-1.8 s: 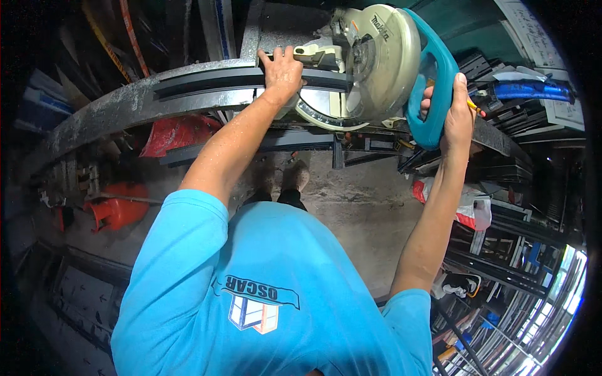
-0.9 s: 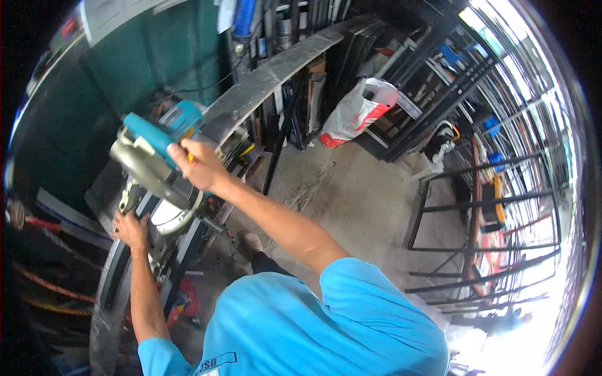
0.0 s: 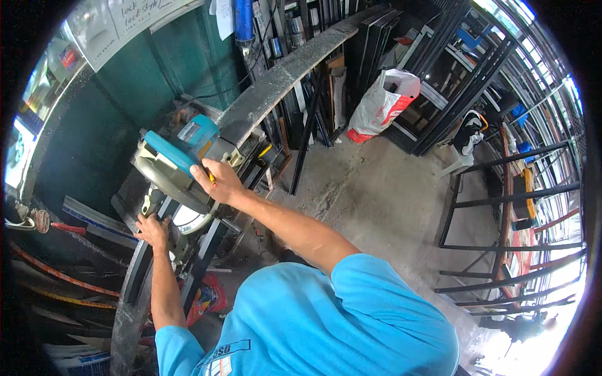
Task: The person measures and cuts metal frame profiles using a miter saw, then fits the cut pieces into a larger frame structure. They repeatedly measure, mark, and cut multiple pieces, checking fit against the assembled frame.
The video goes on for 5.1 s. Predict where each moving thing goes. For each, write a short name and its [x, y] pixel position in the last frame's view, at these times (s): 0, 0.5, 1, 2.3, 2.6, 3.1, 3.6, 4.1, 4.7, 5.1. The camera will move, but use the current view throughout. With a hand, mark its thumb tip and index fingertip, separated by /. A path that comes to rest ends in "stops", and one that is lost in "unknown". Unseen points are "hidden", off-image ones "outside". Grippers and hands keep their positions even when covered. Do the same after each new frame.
miter saw head with teal handle: [175, 169] [145, 140] [137, 136] stops
dark gray metal profile: [148, 244] [146, 248] [159, 242] [162, 249] [162, 249] [162, 249] [162, 249] [162, 249] [161, 249] [203, 276]
gray metal profile with orange side: [199, 266] [199, 266] [199, 266] [199, 266] [199, 266] [199, 266] [199, 266] [199, 266] [199, 266] [199, 282]
yellow and black tape measure: [266, 151] [260, 154] [255, 156] [221, 209] [212, 175] [203, 173] [206, 172] [204, 175] [232, 186] [289, 212]
yellow pencil: [211, 176] [242, 165] [263, 158] [237, 194] [235, 159] [217, 165] [216, 167] [215, 171] [251, 177] [298, 207]
left hand: [166, 221]/[153, 215] [167, 219]/[153, 214] [177, 229]/[162, 222] [196, 230]/[199, 232] [125, 298]/[128, 298] [128, 295]/[129, 298] [127, 298]/[128, 301] [122, 301]/[125, 303] [158, 259]/[149, 252] [175, 290]/[173, 288]
right hand: [192, 167]/[205, 173] [121, 111]/[135, 128] [253, 158]/[255, 148] [231, 217]/[223, 199] [234, 173]/[215, 163] [214, 178]/[200, 169] [214, 178]/[198, 170] [211, 182]/[196, 171] [237, 195]/[230, 175] [290, 221]/[286, 204]

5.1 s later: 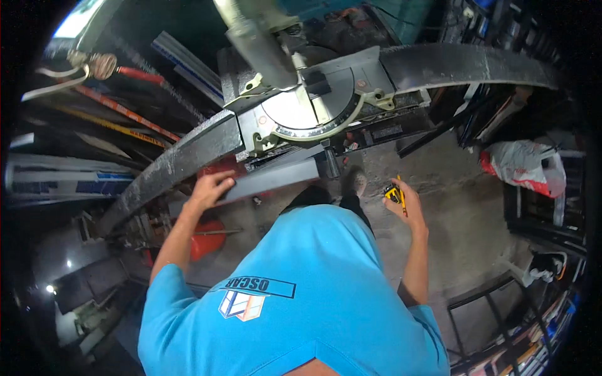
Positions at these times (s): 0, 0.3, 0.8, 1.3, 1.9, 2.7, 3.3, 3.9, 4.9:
dark gray metal profile: [268, 180] [280, 162] [280, 147] [269, 149] [269, 154] [269, 162] [280, 156] [286, 156] [193, 235]
gray metal profile with orange side: [255, 185] [245, 195] [241, 169] [272, 191] [310, 217] [213, 183] [228, 169] [240, 181] [202, 230]
yellow and black tape measure: [392, 195] [394, 216] [373, 269] [372, 279] hidden hidden hidden hidden [426, 260]
yellow pencil: [402, 196] [402, 222] hidden hidden hidden hidden hidden hidden hidden
left hand: [231, 179]/[231, 172] [254, 184]/[243, 168] [253, 171]/[241, 162] [275, 182]/[275, 173] [315, 227]/[312, 214] [230, 188]/[225, 182] [247, 170]/[243, 166] [260, 180]/[243, 176] [188, 235]/[190, 242]
right hand: [386, 201]/[395, 181] [386, 222]/[395, 207] [363, 270]/[378, 261] [365, 277]/[376, 273] [383, 314]/[388, 311] [406, 291]/[405, 288] [396, 282]/[397, 281] [396, 275]/[397, 273] [420, 252]/[422, 251]

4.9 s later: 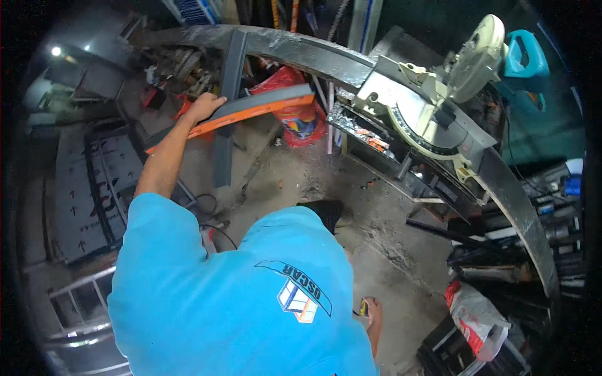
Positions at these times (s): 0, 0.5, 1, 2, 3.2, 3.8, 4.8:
dark gray metal profile: [227, 105] [256, 63] [268, 54] [263, 45] hidden hidden hidden
gray metal profile with orange side: [230, 112] [255, 69] [269, 58] [267, 60] hidden hidden hidden
yellow and black tape measure: [364, 308] hidden hidden hidden [264, 262] [267, 286] outside
left hand: [226, 100]/[218, 107] [258, 54]/[248, 60] [275, 46]/[265, 49] [263, 42]/[255, 41] [357, 250]/[353, 246] [366, 319]/[364, 310] outside
right hand: [366, 298]/[366, 299] [369, 290]/[368, 292] [337, 249]/[334, 252] [325, 237]/[322, 242] [274, 260]/[271, 260] [278, 289]/[273, 285] outside

